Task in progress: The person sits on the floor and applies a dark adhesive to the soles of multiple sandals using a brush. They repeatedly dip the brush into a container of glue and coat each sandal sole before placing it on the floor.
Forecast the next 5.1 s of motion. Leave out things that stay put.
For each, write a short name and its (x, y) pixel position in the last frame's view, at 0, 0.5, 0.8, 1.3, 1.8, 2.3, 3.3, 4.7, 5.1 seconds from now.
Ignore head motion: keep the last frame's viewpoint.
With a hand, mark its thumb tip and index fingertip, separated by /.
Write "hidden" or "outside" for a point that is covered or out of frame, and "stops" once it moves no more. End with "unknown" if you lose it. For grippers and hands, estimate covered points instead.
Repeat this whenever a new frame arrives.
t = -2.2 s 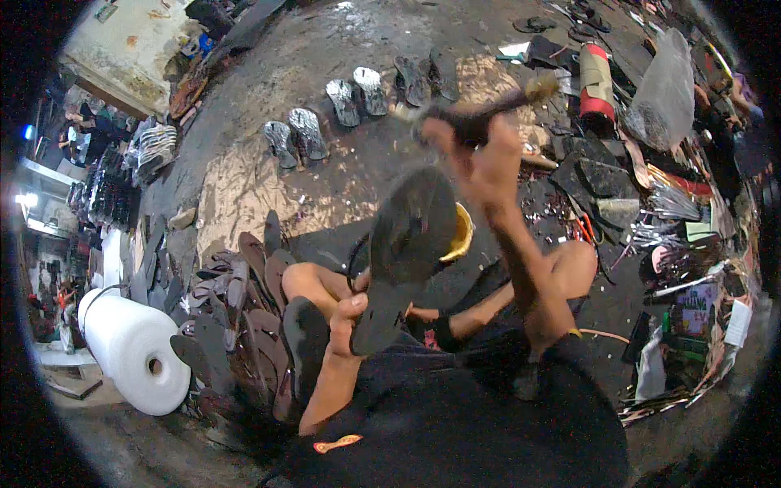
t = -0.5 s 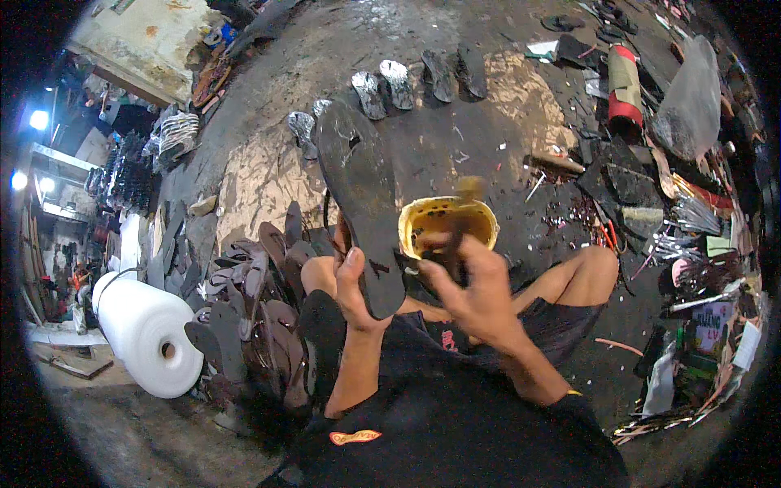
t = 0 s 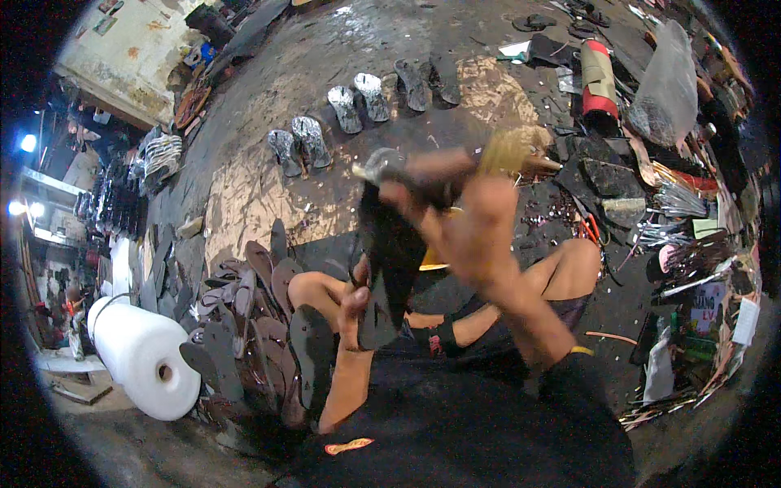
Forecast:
wooden-handled glue brush: (445, 174) (407, 316) (416, 270) (438, 213) (438, 209) (416, 336) (436, 288) hidden (535, 189)
dark flip-flop sandal: (388, 250) (363, 218) (348, 208) (375, 207) (367, 203) (351, 197) (366, 196) (270, 157) (260, 168)
left hand: (360, 294)/(383, 250) (336, 246)/(351, 217) (324, 245)/(349, 205) (344, 239)/(373, 219) (336, 239)/(368, 217) (330, 219)/(360, 202) (342, 223)/(369, 199) (266, 167)/(259, 179) (197, 349)/(177, 347)
right hand: (391, 170)/(417, 156) (391, 294)/(385, 287) (383, 255)/(398, 236) (380, 256)/(389, 229) (378, 264)/(393, 248) (401, 305)/(402, 295) (407, 272)/(422, 257) (498, 159)/(524, 158) (504, 162)/(515, 155)

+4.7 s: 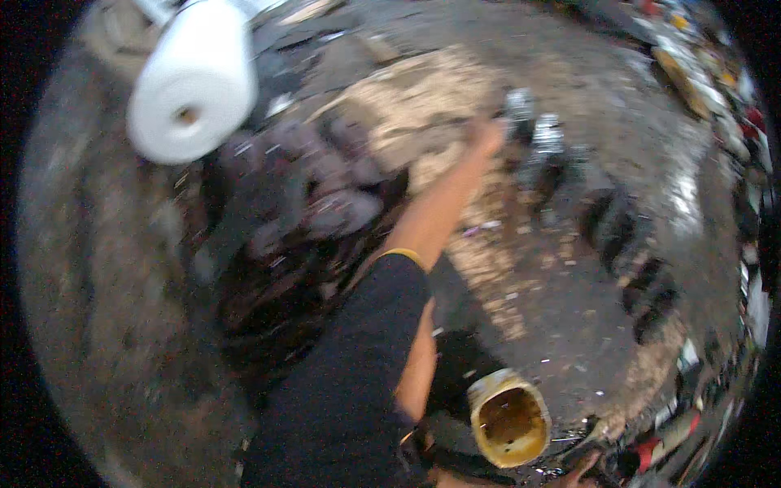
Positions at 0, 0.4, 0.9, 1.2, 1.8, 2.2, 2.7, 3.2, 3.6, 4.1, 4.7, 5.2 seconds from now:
wooden-handled glue brush: hidden outside (512, 415) (524, 450) outside outside outside outside outside outside outside outside
dark flip-flop sandal: hidden hidden (225, 178) (335, 333) (475, 433) (462, 429) (476, 454) (521, 436) (519, 467) (534, 455) (553, 426) (559, 456)
left hand: (504, 120)/(483, 112) (220, 183)/(203, 151) (203, 263)/(208, 226) (309, 363)/(339, 352) (426, 415)/(467, 402) (405, 420)/(461, 401) (427, 436)/(476, 423) (473, 411)/(503, 421) (475, 433)/(509, 443) (493, 426)/(520, 429) (508, 391)/(537, 407) (525, 416)/(552, 427)
right hand: (594, 454)/(595, 456) (591, 473)/(598, 465) (524, 424)/(532, 421) (539, 450)/(545, 446) (557, 484)/(577, 475) (489, 482)/(520, 486) (560, 483)/(578, 481) (473, 487)/(501, 484) outside/(550, 487) (463, 487)/outside outside outside

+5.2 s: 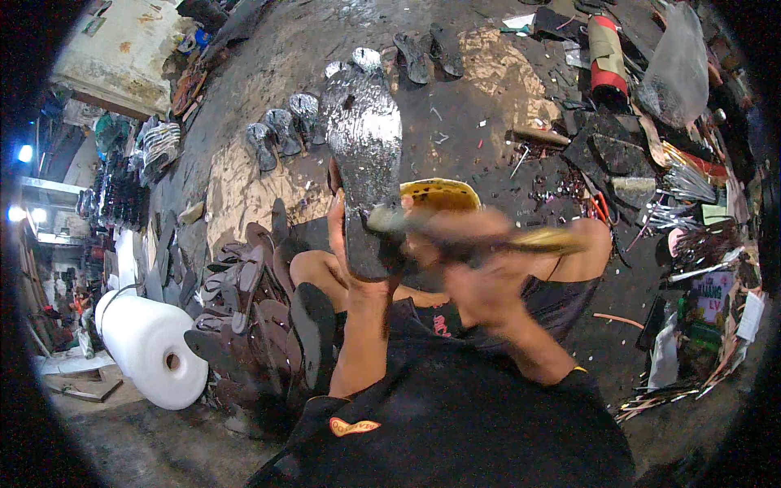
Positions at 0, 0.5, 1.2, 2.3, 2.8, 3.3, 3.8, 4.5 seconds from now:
wooden-handled glue brush: (464, 234) (503, 76) (574, 173) (447, 209) (513, 230) (522, 165) (377, 165) (475, 92)
dark flip-flop sandal: (367, 171) (428, 187) (477, 57) stops
dark flip-flop sandal: (207, 350) hidden hidden (221, 363) (287, 309) (280, 299) (376, 265) (373, 245)
left hand: (335, 196)/(366, 176) (390, 216)/(403, 177) (482, 41)/(481, 47) (242, 385)/(231, 381) (294, 356)/(278, 324) (295, 325)/(282, 310) (350, 281)/(374, 245) (346, 294)/(376, 253)
right hand: (428, 264)/(435, 239) (450, 96)/(460, 92) (558, 167)/(562, 172) (449, 212)/(455, 201) (518, 213)/(526, 207) (542, 152)/(531, 147) (355, 214)/(359, 178) (400, 125)/(422, 106)

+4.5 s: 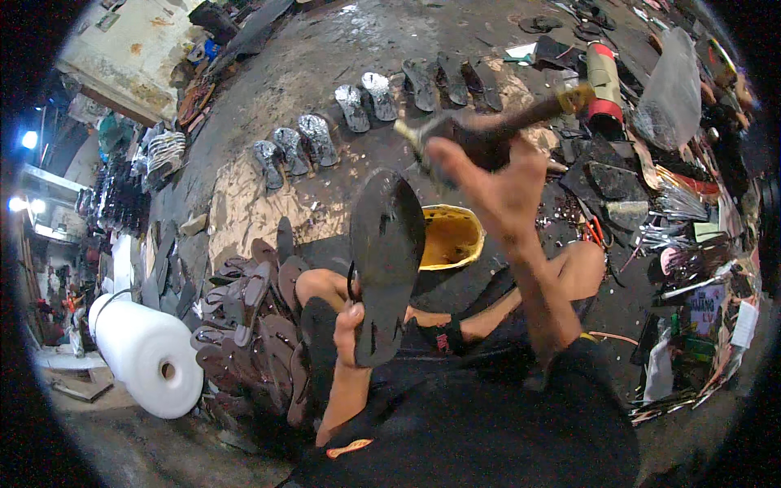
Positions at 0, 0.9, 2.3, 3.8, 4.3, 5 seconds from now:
wooden-handled glue brush: (486, 129) (429, 276) (481, 185) (533, 167) (560, 169) (609, 143)
dark flip-flop sandal: (384, 266) (354, 211) (399, 225) (436, 211) (445, 173) (451, 139)
left hand: (356, 312)/(384, 274) (336, 254)/(361, 224) (369, 254)/(387, 217) (394, 242)/(436, 215) (399, 205)/(437, 189) (428, 162)/(430, 123)
right hand: (418, 157)/(437, 140) (390, 258)/(414, 237) (456, 199)/(460, 188) (504, 185)/(514, 177) (519, 184)/(527, 175) (583, 131)/(582, 138)

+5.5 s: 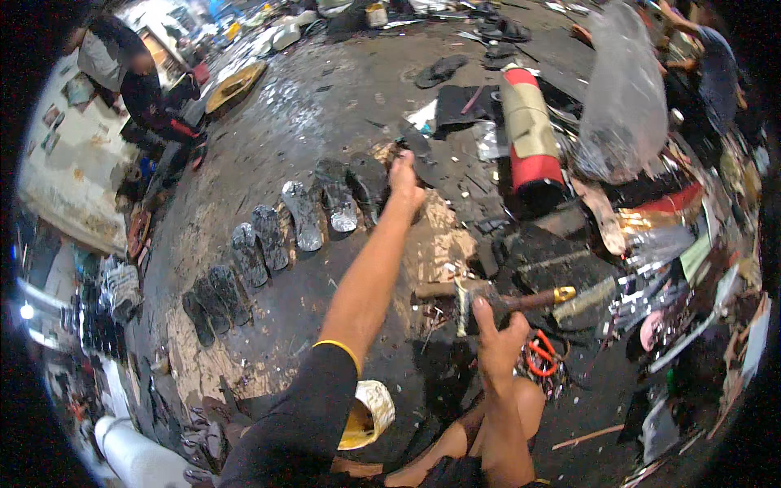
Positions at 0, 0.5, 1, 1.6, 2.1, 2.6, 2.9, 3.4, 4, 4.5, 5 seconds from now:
wooden-handled glue brush: (506, 304) (513, 285) (410, 358) (403, 375) (436, 411) (416, 350) (252, 460) (248, 467) (267, 456) outside outside
dark flip-flop sandal: (415, 156) (411, 177) stops
dark flip-flop sandal: hidden hidden hidden (206, 460) (293, 459) (268, 479) (274, 459) (284, 461) (269, 455) (234, 438) (257, 431)
left hand: (407, 148)/(412, 146) (350, 290)/(362, 298) (197, 447)/(183, 449) outside (307, 483)/(300, 469) (246, 473)/(269, 460) (260, 476)/(276, 455) (267, 485)/(279, 462) (248, 476)/(271, 456) (235, 456)/(242, 438) (241, 458)/(251, 435)
right hand: (480, 303)/(488, 306) (502, 279)/(515, 280) (415, 351)/(424, 336) (410, 366)/(427, 346) (440, 376)/(451, 352) (434, 324)/(431, 307) (266, 440)/(267, 421) (250, 449)/(258, 435) (284, 453)/(283, 439) outside outside/(262, 482)

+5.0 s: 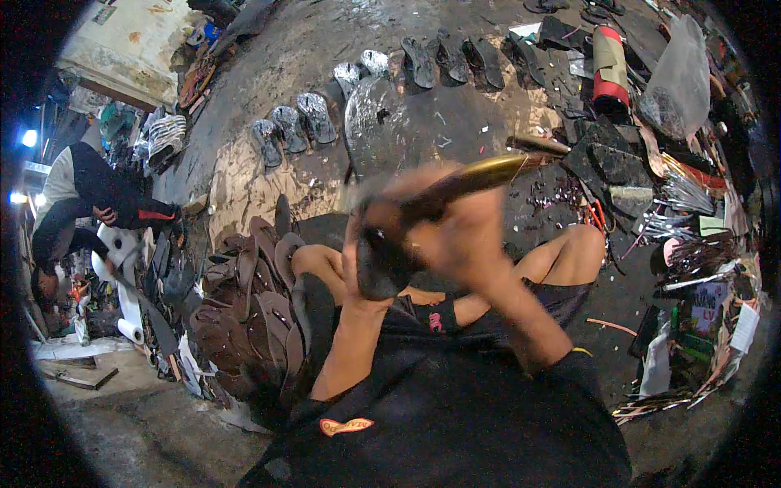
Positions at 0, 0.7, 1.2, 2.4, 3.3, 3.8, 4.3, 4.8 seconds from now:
wooden-handled glue brush: (439, 195) (437, 223) (486, 117) (484, 204) hidden hidden hidden hidden
dark flip-flop sandal: (379, 185) (368, 183) (404, 214) (422, 184) (429, 249) (426, 248) (427, 251) (435, 244)
left hand: (341, 221)/(366, 193) (342, 220)/(365, 186) (374, 246)/(403, 213) (409, 241)/(417, 203) (429, 297)/(439, 272) (426, 295)/(444, 274) (429, 298)/(446, 279) (425, 286)/(446, 266)
right hand: (391, 235)/(398, 215) (409, 232)/(412, 225) (422, 126)/(448, 130) (520, 195)/(516, 203) (444, 252)/(435, 232) (448, 252)/(443, 234) (445, 253)/(440, 236) (454, 241)/(448, 217)

